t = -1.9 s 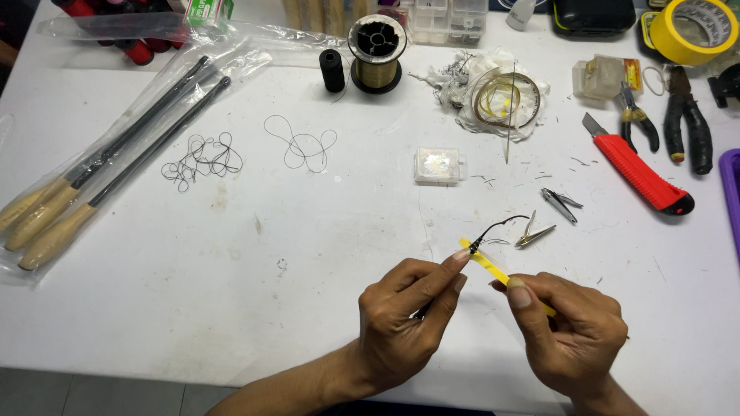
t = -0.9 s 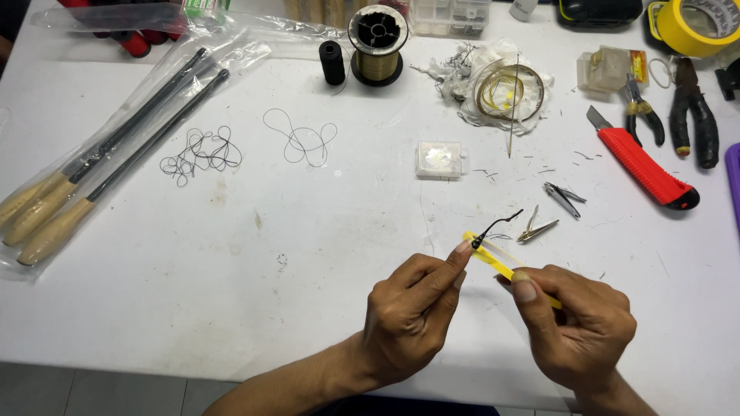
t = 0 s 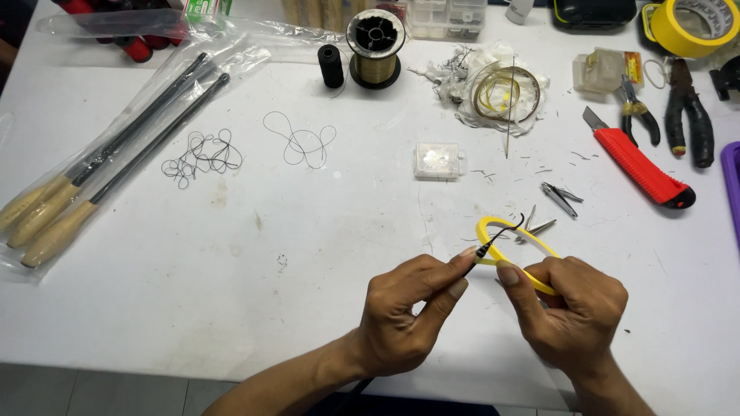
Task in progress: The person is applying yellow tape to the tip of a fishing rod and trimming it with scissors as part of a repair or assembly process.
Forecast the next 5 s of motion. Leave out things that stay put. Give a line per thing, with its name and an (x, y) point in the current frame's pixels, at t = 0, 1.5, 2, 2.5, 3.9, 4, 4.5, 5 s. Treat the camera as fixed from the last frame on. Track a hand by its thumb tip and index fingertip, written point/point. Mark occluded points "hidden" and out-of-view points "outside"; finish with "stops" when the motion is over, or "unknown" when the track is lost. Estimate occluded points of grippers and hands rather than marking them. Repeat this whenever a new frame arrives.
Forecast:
thin black fishing rod: (445, 289) (450, 294) (449, 304) (434, 310) stops
narrow yellow tape roll: (520, 257) (509, 263) (500, 264) (488, 270) (473, 301) stops
black-handled scissors: hidden hidden hidden hidden (574, 310) (587, 307) (540, 289) (596, 262)
left hand: (459, 284)/(468, 253) (458, 279)/(477, 296) (465, 283)/(476, 314) (465, 292)/(469, 314) (469, 303)/(465, 302) (469, 303)/(465, 302) (474, 302)/(469, 299) (474, 299)/(471, 300)
right hand: (508, 267)/(527, 294) (500, 275)/(518, 300) (497, 278)/(511, 303) (492, 283)/(487, 299) (610, 341)/(580, 288) (630, 342)/(593, 281) (608, 314)/(557, 268) (626, 314)/(595, 239)

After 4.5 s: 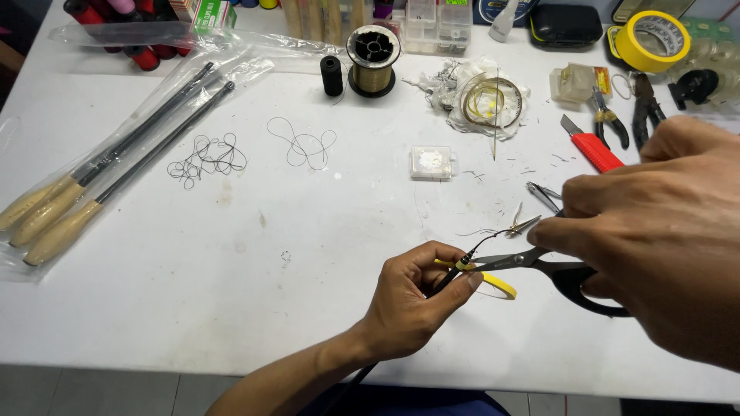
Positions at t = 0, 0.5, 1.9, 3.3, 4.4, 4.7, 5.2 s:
narrow yellow tape roll: (476, 278) (475, 279) (540, 199) (543, 207) (512, 274) (507, 268) (504, 265)
black-handled scissors: (535, 263) (582, 243) (533, 283) stops
left hand: (477, 278)/(472, 276) (478, 274)/(474, 277) (457, 261)/(465, 273) (469, 268)/(454, 282) (463, 267)/(462, 237) (461, 266)/(464, 239) (461, 267)/(465, 244)
right hand: (595, 284)/(549, 246) (610, 290)/(580, 224) (523, 235)/(545, 246) (496, 234)/(532, 240) (568, 295)/(530, 294) (556, 297)/(523, 291) (549, 294)/(519, 288)

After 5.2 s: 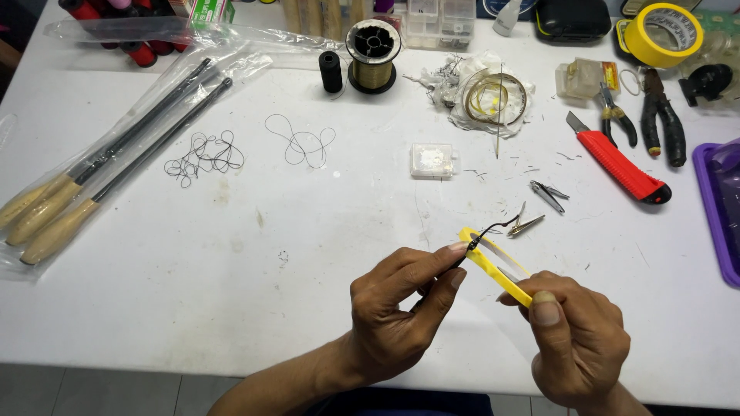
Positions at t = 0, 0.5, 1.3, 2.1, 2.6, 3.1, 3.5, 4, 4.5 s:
thin black fishing rod: (430, 291) (430, 292) (432, 287) (442, 291) (444, 293) (447, 296) (445, 313) (444, 309) (439, 308)
narrow yellow tape roll: (502, 270) (501, 269) (513, 251) (514, 251) (510, 255) (505, 258) (510, 265) (500, 273) (483, 289)
left hand: (455, 273)/(459, 250) (454, 272)/(459, 249) (452, 272)/(459, 249) (455, 276)/(474, 254) (465, 283)/(466, 280) (466, 284)/(475, 285) (465, 290)/(484, 297) (471, 290)/(473, 313) (477, 299)/(472, 292)
right hand: (547, 302)/(517, 293) (546, 297)/(516, 292) (498, 266)/(526, 299) (499, 265)/(532, 303) (498, 271)/(529, 308) (498, 273)/(526, 309) (505, 281)/(527, 319) (509, 301)/(512, 320) (530, 317)/(496, 295)

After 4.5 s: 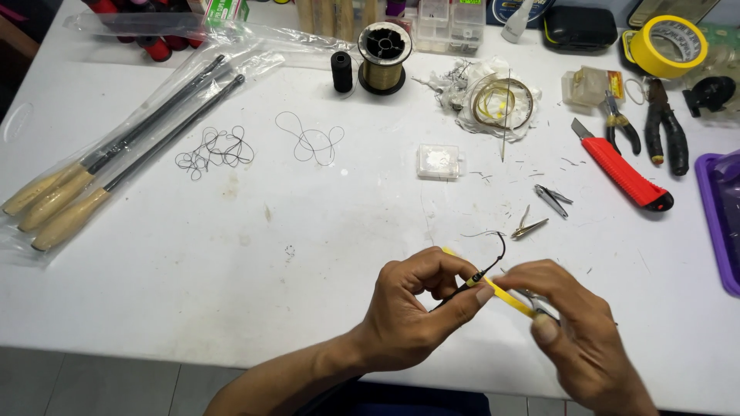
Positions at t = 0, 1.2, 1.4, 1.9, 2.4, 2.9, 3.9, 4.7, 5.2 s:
thin black fishing rod: (446, 302) (449, 302) (451, 300) (453, 300) (453, 301) (451, 296) (454, 300) (464, 300) (473, 300)
narrow yellow tape roll: (490, 284) (476, 303) (481, 294) (483, 292) (484, 291) (477, 290) (543, 254) (573, 234) (593, 229)
black-handled scissors: (536, 300) (563, 292) (601, 295) (576, 287) (550, 289) (541, 298) (533, 312) stops
left hand: (484, 294)/(479, 287) (488, 298)/(477, 288) (488, 300)/(478, 286) (489, 298)/(481, 286) (492, 298)/(483, 290) (487, 293)/(479, 286) (477, 288)/(480, 296) (483, 297)/(486, 296) (488, 295)/(482, 311)
right hand: (536, 312)/(502, 291) (592, 324)/(575, 274) (640, 337)/(609, 264) (639, 320)/(580, 255) (625, 265)/(589, 284) (550, 328)/(543, 294) (545, 287)/(527, 307) (512, 268)/(567, 281) (531, 258)/(584, 264)

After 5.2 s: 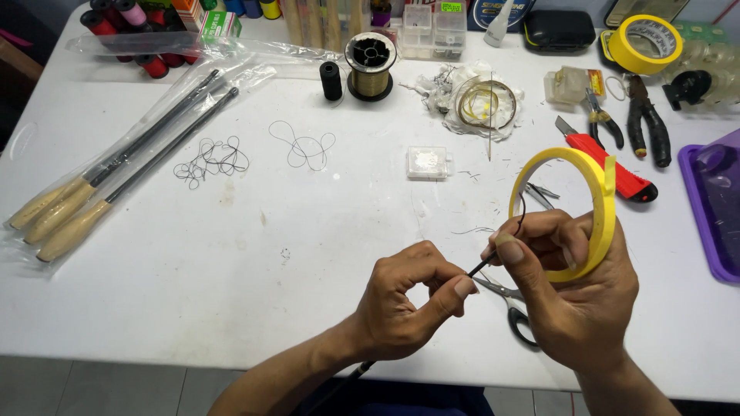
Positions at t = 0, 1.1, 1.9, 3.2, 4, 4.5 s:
thin black fishing rod: (453, 289) (432, 290) (431, 292) (431, 295) (444, 293) (445, 292)
narrow yellow tape roll: (561, 215) (521, 278) (519, 273) (518, 271) (521, 255) (521, 259)
left hand: (467, 283)/(463, 300) (459, 266)/(460, 243) (460, 267)/(466, 248) (459, 269)/(468, 247) (459, 281)/(473, 253) (467, 278)/(466, 264)
right hand: (506, 246)/(554, 249) (551, 310)/(527, 305) (531, 300)/(512, 291) (531, 299)/(511, 287) (513, 266)/(517, 294) (506, 272)/(532, 310)

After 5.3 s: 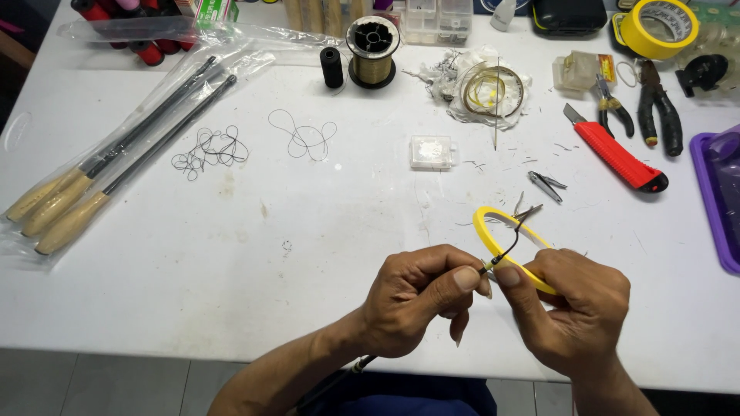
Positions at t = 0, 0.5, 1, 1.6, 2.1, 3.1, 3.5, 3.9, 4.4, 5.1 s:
thin black fishing rod: (453, 291) (454, 289) (447, 286) (446, 286) (445, 291) (435, 286) (430, 286) (434, 289) (440, 290) (432, 289)
narrow yellow tape roll: (518, 251) (510, 255) (507, 260) (508, 261) (505, 257) (497, 284) (494, 284) (498, 287) (507, 287) (495, 288)
black-handled scissors: (515, 290) (515, 290) (515, 290) (515, 290) (515, 290) (517, 293) (519, 287) (610, 259) (556, 259) (599, 259)
left hand: (468, 275)/(489, 289) (480, 273)/(479, 296) (484, 283)/(473, 259) (470, 278)/(465, 274) (480, 274)/(470, 269) (473, 276)/(467, 277) (467, 277)/(463, 273) (473, 281)/(470, 276) (480, 282)/(477, 276) (474, 279)/(472, 276)
right hand: (507, 265)/(538, 308) (517, 278)/(522, 306) (565, 289)/(517, 277) (552, 286)/(515, 276) (536, 275)/(508, 276) (527, 324)/(529, 285) (546, 320)/(530, 273) (665, 304)/(610, 232) (637, 285)/(555, 238) (608, 300)/(594, 251)

